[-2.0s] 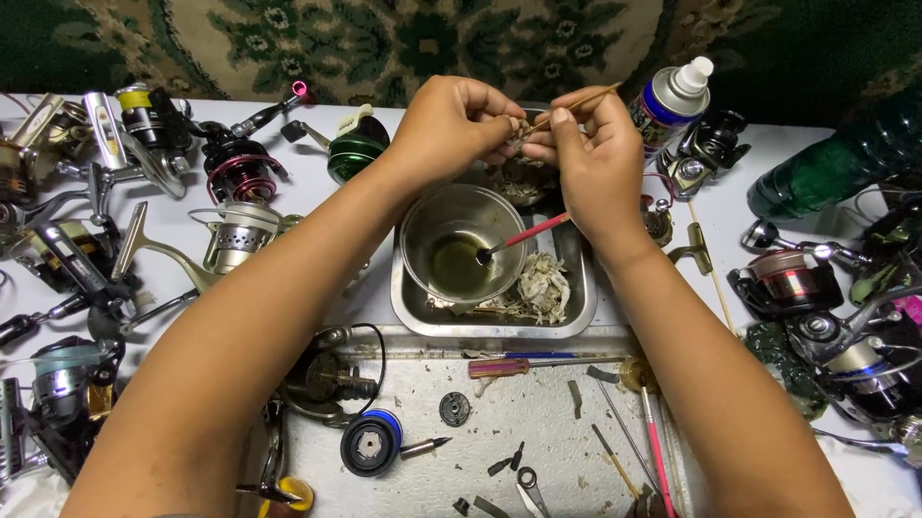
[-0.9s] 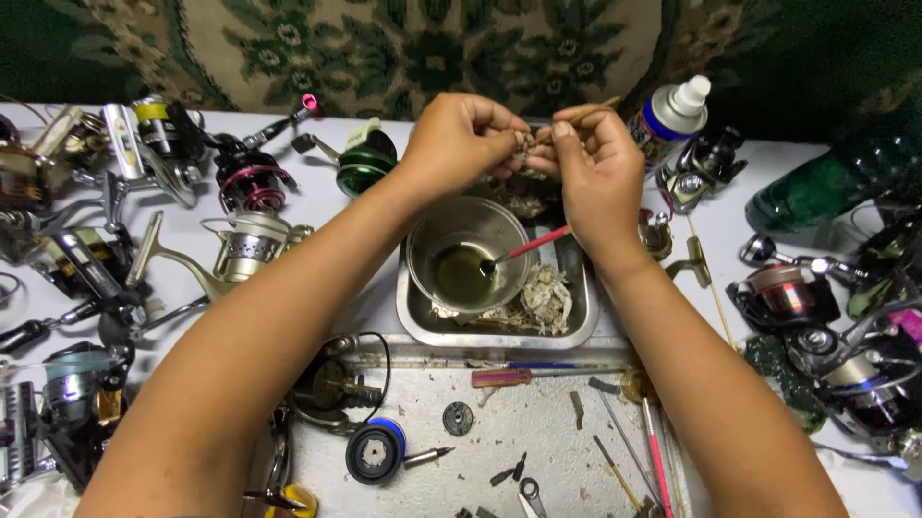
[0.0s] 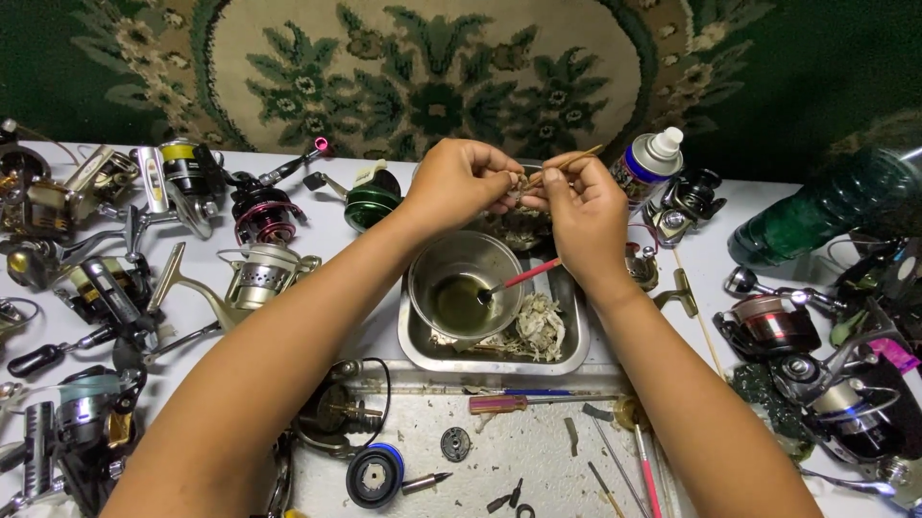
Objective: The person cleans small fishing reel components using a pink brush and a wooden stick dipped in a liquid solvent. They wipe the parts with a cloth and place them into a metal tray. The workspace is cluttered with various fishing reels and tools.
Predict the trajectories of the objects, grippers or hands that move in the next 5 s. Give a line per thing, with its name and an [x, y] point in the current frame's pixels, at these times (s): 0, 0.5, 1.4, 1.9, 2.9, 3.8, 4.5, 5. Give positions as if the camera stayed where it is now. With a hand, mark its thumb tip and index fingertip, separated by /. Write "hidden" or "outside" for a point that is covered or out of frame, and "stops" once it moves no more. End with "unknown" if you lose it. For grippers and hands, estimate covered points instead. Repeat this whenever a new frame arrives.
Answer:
thin wooden stick: [562, 165] [561, 165] [567, 161] [570, 159] [580, 158] [570, 162] stops
left hand: [509, 179]/[518, 173] [509, 176]/[518, 173] [509, 179]/[519, 171] [519, 181]/[526, 166] [512, 166]/[520, 152] [518, 169]/[524, 161] stops
right hand: [555, 169]/[548, 166] [555, 169]/[549, 165] [561, 164]/[554, 160] [560, 158]/[559, 150] [568, 156]/[564, 151] [551, 164]/[551, 161] [548, 165]/[547, 164] [557, 162]/[557, 159]

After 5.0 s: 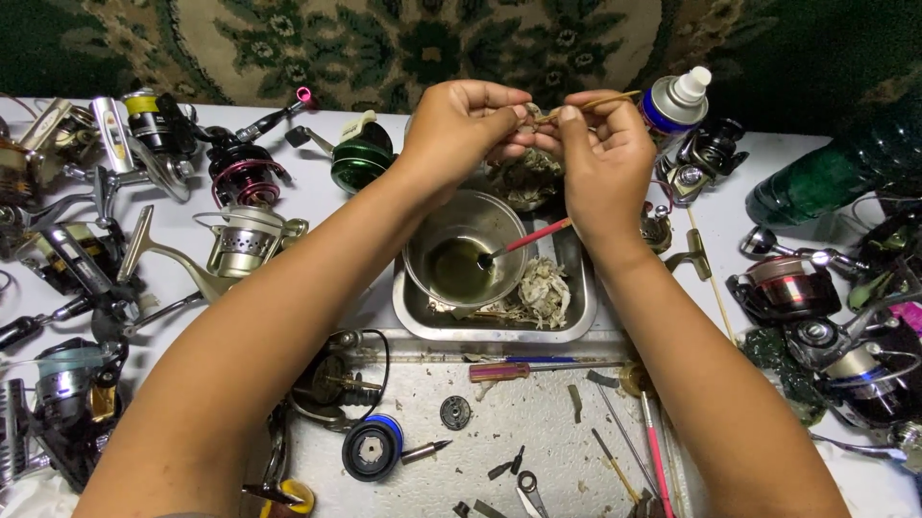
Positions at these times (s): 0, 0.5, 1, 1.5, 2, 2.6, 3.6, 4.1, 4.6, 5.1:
thin wooden stick: [586, 105] [588, 104] [593, 106] [586, 111] [594, 102] [592, 107] [591, 108] [580, 113] [589, 110] [605, 113]
left hand: [526, 110]/[534, 101] [525, 106]/[531, 97] [527, 104]/[531, 94] [521, 105]/[529, 95] [526, 104]/[534, 95] [530, 114]/[536, 106] [530, 123]/[539, 104] [535, 130]/[545, 121] [535, 126]/[540, 117] [531, 111]/[538, 103]
right hand: [569, 108]/[569, 104] [568, 107]/[568, 106] [573, 107]/[574, 102] [566, 112]/[566, 110] [575, 107]/[577, 102] [573, 108]/[573, 104] [572, 106]/[576, 105] [563, 112]/[561, 110] [572, 112]/[572, 108] [592, 118]/[578, 114]

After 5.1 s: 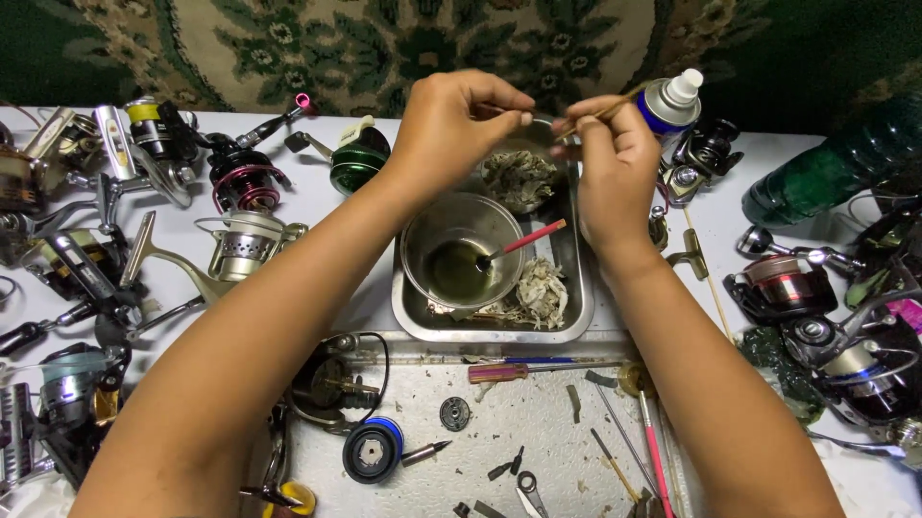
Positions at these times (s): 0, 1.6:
left hand: [525, 114]/[531, 106] [556, 188]/[552, 173]
right hand: [585, 120]/[571, 116] [599, 118]/[608, 153]

